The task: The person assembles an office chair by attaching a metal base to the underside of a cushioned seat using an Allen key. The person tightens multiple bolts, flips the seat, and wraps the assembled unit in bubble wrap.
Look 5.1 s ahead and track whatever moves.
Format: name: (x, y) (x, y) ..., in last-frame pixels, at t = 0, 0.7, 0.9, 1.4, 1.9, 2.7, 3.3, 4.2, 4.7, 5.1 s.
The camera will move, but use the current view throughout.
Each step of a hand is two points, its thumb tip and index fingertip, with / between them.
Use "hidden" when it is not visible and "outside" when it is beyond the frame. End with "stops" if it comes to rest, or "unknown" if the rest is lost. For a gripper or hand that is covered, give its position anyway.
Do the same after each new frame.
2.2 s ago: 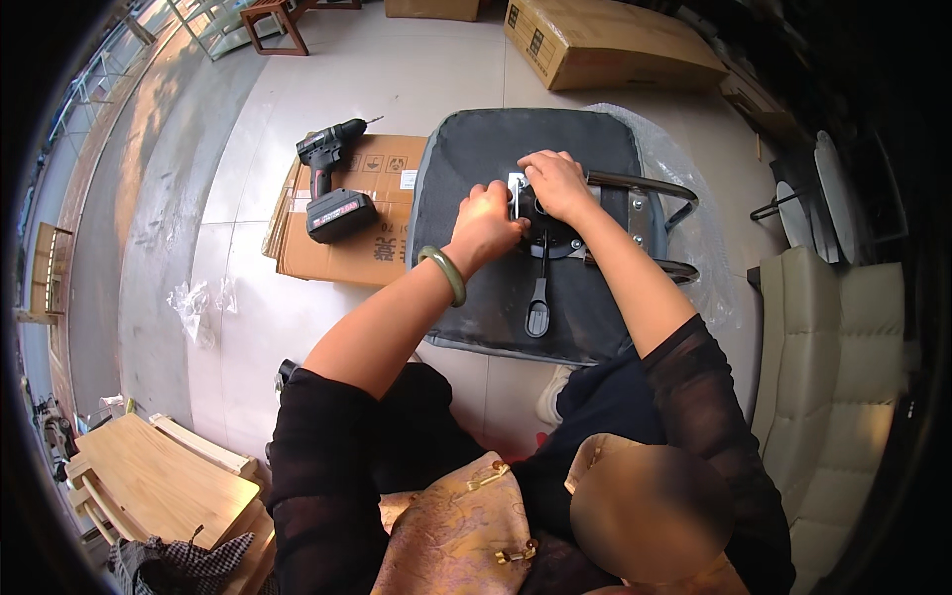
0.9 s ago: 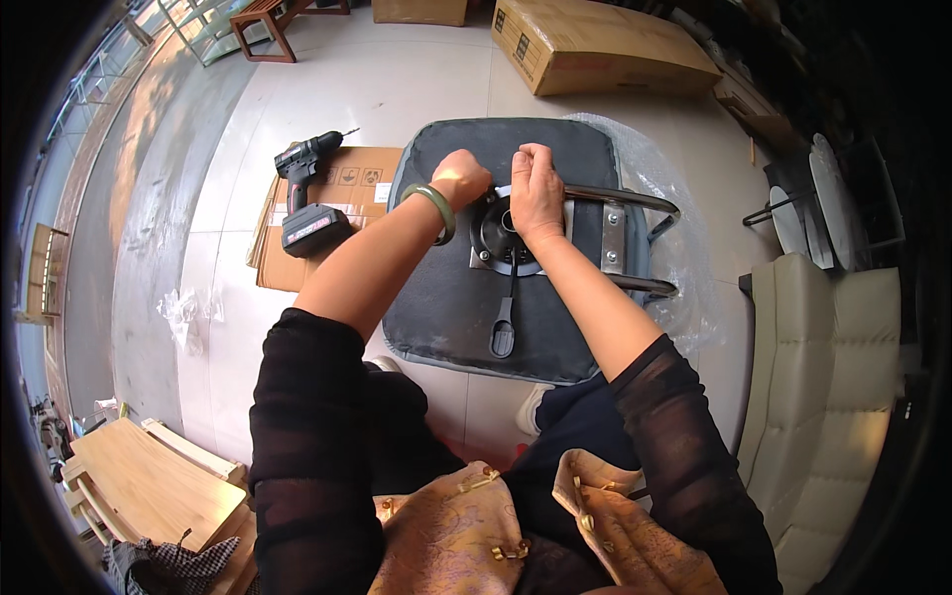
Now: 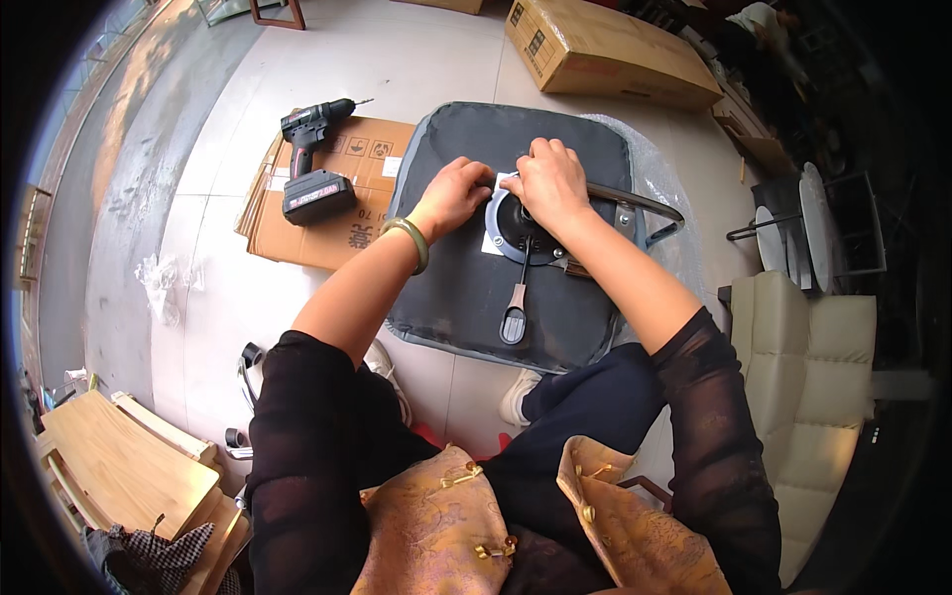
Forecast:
silver Allen key: (495, 187) (507, 185) (510, 184) (519, 183) hidden hidden (526, 256) (519, 248) (512, 245) (507, 243)
left hand: (486, 191)/(489, 178) (473, 212)/(477, 197) (474, 212)/(476, 196) (482, 213)/(477, 195) (485, 218)/(480, 198) (480, 233)/(475, 211) (526, 304)/(516, 293) (528, 264)/(521, 270) (518, 268)/(516, 264) (504, 269)/(498, 271)
right hand: (509, 180)/(525, 171) (509, 179)/(533, 178) (512, 177)/(533, 179) (506, 165)/(516, 162) (515, 237)/(524, 235) (517, 229)/(523, 225) (505, 221)/(508, 212) (498, 224)/(515, 229) (507, 213)/(512, 214) (499, 225)/(507, 225)

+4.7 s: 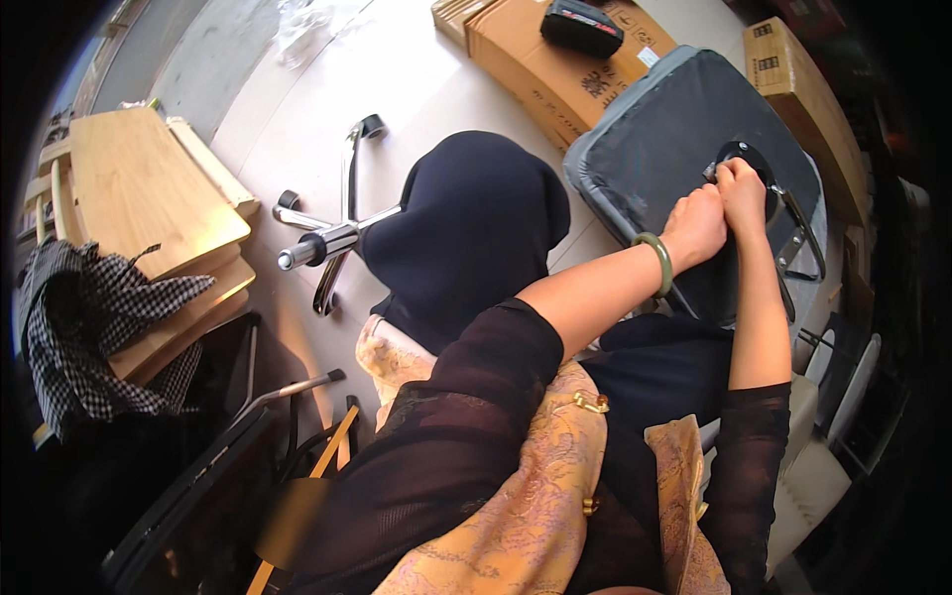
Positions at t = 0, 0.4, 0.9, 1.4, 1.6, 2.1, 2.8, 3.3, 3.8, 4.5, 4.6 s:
silver Allen key: (714, 191) (713, 185) (711, 188) (714, 188) (712, 187) (692, 179) (680, 157) (698, 160) (717, 163) hidden hidden
left hand: (714, 210)/(709, 206) (700, 203)/(692, 200) (707, 199)/(701, 202) (711, 200)/(702, 207) (709, 204)/(699, 201) (668, 189)/(681, 156) (662, 161)/(679, 131) (621, 157)/(649, 123) (619, 166)/(647, 122) stops
right hand: (722, 165)/(720, 169) (716, 167)/(716, 173) (717, 166)/(714, 170) (719, 173)/(723, 165) (720, 180)/(723, 163) (716, 183)/(719, 161) (682, 163)/(700, 167) (716, 144)/(722, 141) (719, 177)/(716, 150) (722, 177)/(735, 175) (725, 179)/(729, 175)

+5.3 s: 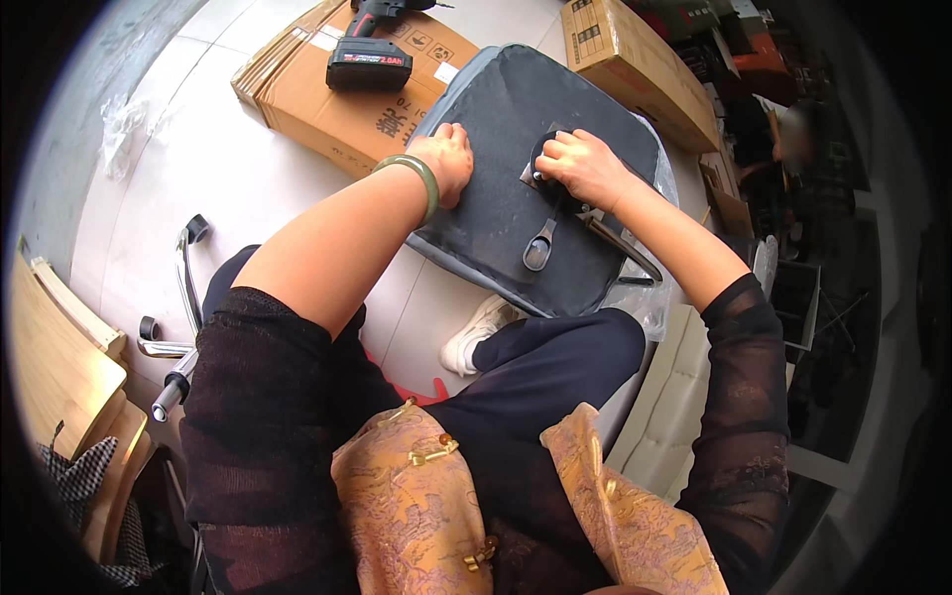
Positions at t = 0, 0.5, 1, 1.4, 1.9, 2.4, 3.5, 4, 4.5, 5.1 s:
silver Allen key: hidden (569, 207) (560, 202) (556, 206) (549, 196) (540, 202) (539, 206) (517, 206) (495, 179) (494, 147)
right hand: (549, 175)/(554, 169) (552, 175)/(560, 176) (552, 174)/(555, 172) (545, 172)/(552, 166) (537, 175)/(545, 177) (535, 170)/(535, 174) (540, 214)/(541, 187) (519, 210)/(536, 188) (503, 180)/(528, 176) (498, 155)/(521, 166)

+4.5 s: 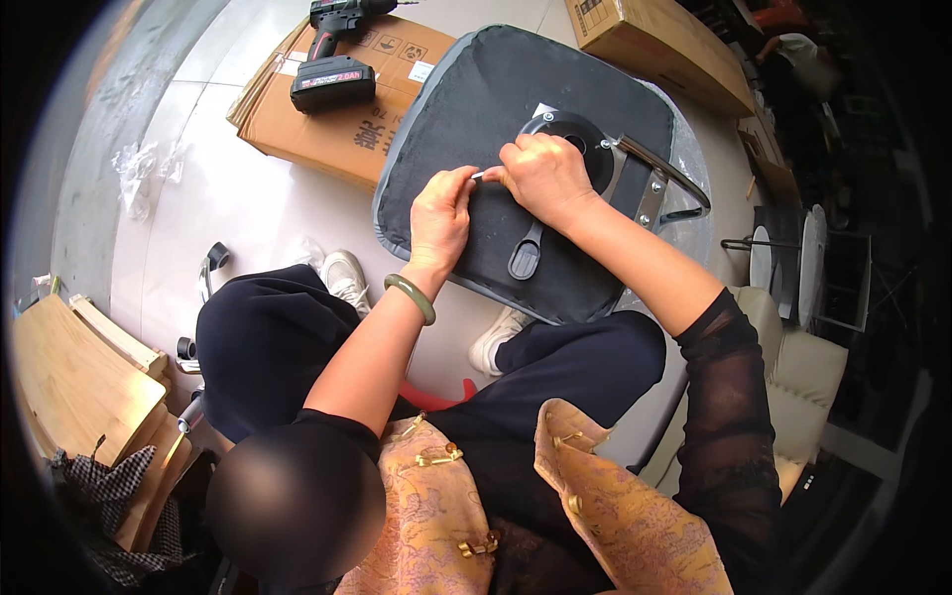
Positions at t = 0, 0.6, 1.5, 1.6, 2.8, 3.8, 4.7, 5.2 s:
silver Allen key: (482, 176) (478, 141) hidden hidden hidden hidden (615, 179) (601, 205)
left hand: (475, 182)/(475, 171) (451, 134)/(456, 148) (427, 117)/(428, 131) (426, 117)/(427, 132) (504, 188)/(498, 195) (535, 223)/(542, 252) (536, 220)/(534, 232) (538, 222)/(535, 236)
right hand: (491, 176)/(518, 168) (483, 149)/(511, 156) (531, 170)/(504, 163) (532, 171)/(505, 162) (536, 172)/(550, 151) (539, 172)/(562, 156) (623, 192)/(627, 185) (606, 209)/(610, 202)

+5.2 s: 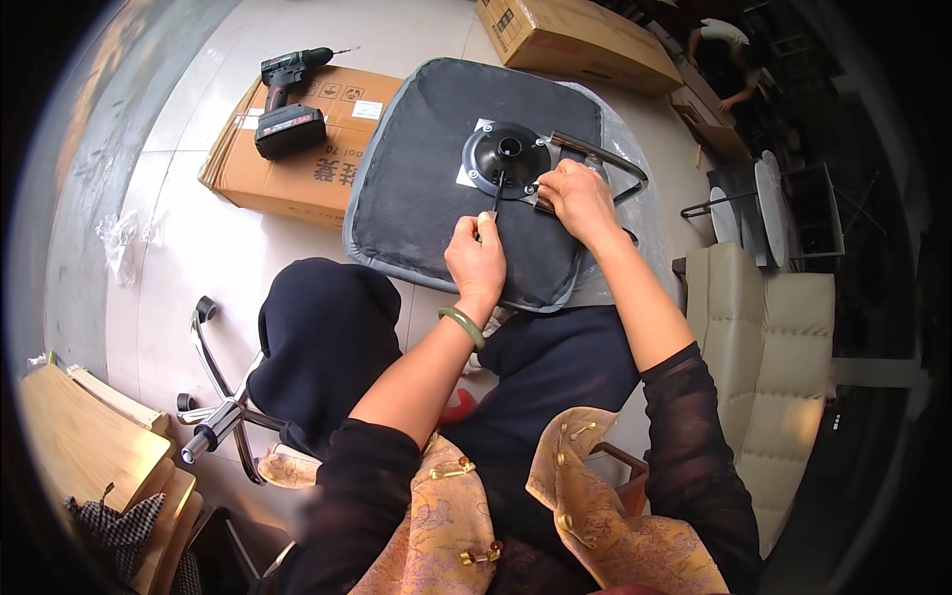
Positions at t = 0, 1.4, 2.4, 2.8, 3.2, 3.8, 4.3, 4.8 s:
silver Allen key: (537, 186) (505, 210) (526, 200) hidden hidden hidden hidden hidden
left hand: (484, 212)/(485, 228) (475, 213)/(479, 236) (501, 185)/(501, 177) (525, 190)/(524, 180) (530, 185)/(530, 186) (535, 186)/(534, 185) stops
right hand: (542, 188)/(545, 181) (518, 203)/(522, 191) (538, 166)/(543, 163) (544, 174)/(545, 171) (540, 180)/(538, 177) (544, 180)/(546, 176) (552, 202)/(537, 182) (523, 186)/(541, 177)

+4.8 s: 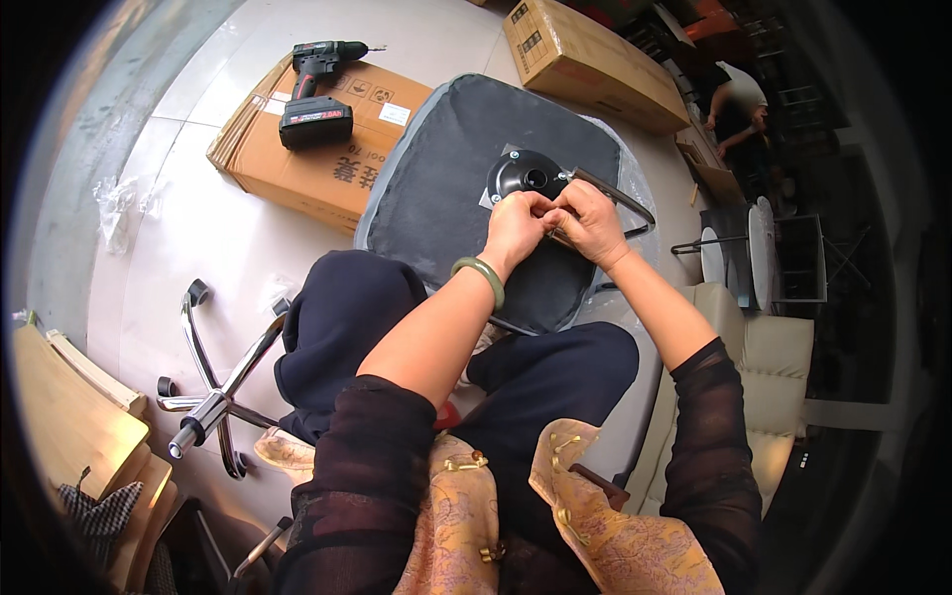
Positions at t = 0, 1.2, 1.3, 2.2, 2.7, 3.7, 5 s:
silver Allen key: hidden (546, 217) (541, 215) (556, 223) (540, 227) (528, 250) (519, 244)
left hand: (554, 218)/(549, 209) (517, 251)/(500, 239) (519, 252)/(501, 240) (519, 252)/(502, 242) (503, 234)/(499, 238) (491, 240)/(484, 248) (494, 243)/(487, 245)
right hand: (544, 217)/(561, 210) (562, 222)/(561, 213) (562, 222)/(559, 215) (562, 224)/(576, 225) (544, 224)/(559, 225) (524, 252)/(550, 231) (530, 233)/(552, 231)

